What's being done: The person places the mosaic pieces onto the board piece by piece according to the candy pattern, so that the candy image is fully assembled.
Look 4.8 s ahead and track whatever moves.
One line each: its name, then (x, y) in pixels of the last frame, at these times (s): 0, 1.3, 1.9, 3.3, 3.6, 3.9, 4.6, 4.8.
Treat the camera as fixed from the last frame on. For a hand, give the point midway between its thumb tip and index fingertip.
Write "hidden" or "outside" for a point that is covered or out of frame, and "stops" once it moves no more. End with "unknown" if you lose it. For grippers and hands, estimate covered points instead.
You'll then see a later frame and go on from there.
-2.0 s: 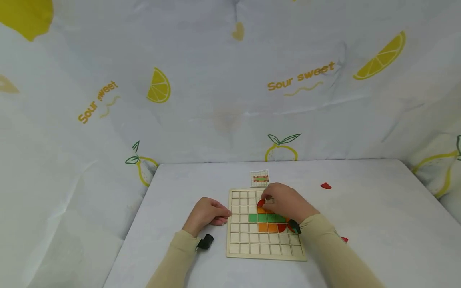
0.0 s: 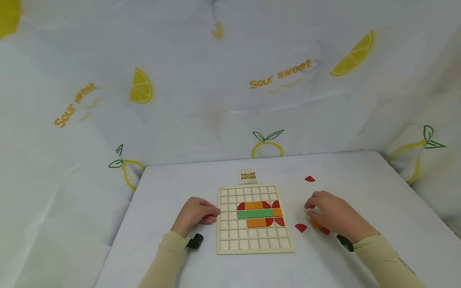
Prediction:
red quarter-circle tile: (310, 179) (310, 178) (311, 181) (244, 220) stops
right hand: (312, 216) (321, 183) (318, 185) (251, 223) (250, 225) (250, 226) (250, 226) (255, 223)

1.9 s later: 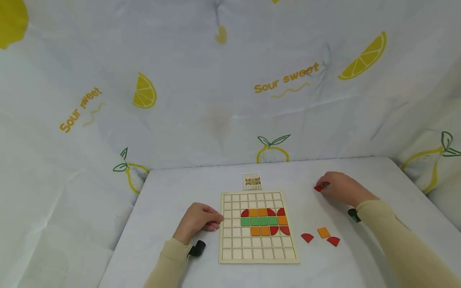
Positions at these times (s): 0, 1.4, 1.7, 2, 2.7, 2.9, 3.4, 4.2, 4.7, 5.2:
red quarter-circle tile: (318, 188) (247, 228) stops
red quarter-circle tile: (308, 238) (308, 238) (308, 238) (308, 238) (308, 238) (308, 238) (308, 238) (306, 235) (288, 219) (250, 211)
right hand: (326, 193) (254, 232) (253, 234) (253, 234) (254, 234) (259, 231) (309, 229) (310, 240) (293, 225) (256, 214)

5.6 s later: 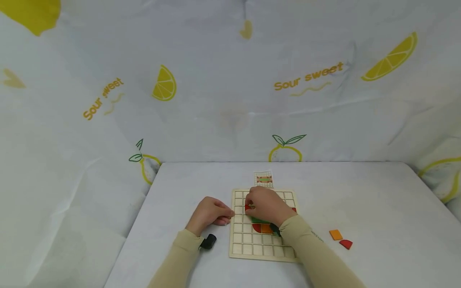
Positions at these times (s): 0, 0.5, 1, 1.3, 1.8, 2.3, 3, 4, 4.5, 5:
orange square tile: (336, 234) (336, 234) (336, 234) (336, 234) (336, 234) (335, 233) (333, 232) (276, 215) (250, 216) (247, 218)
right hand: (253, 212) (252, 213) (253, 213) (259, 213) (266, 214) (325, 229) (339, 237) (283, 220) (257, 221) (254, 221)

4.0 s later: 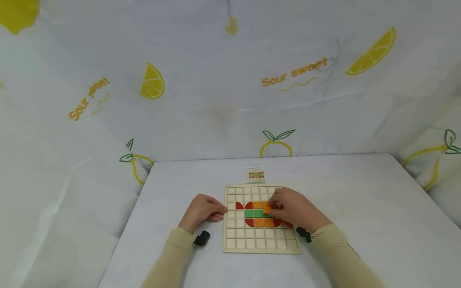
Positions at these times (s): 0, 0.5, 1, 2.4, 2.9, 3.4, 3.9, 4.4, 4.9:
orange square tile: (267, 209) (243, 211) (240, 213) stops
red quarter-circle tile: (335, 233) (335, 233) (335, 233) hidden (335, 233) (325, 224) (330, 229) (308, 219) (264, 212)
right hand: (274, 214) (250, 215) (247, 216) (330, 229) (342, 236) (327, 229) (337, 234) (313, 225) (269, 218)

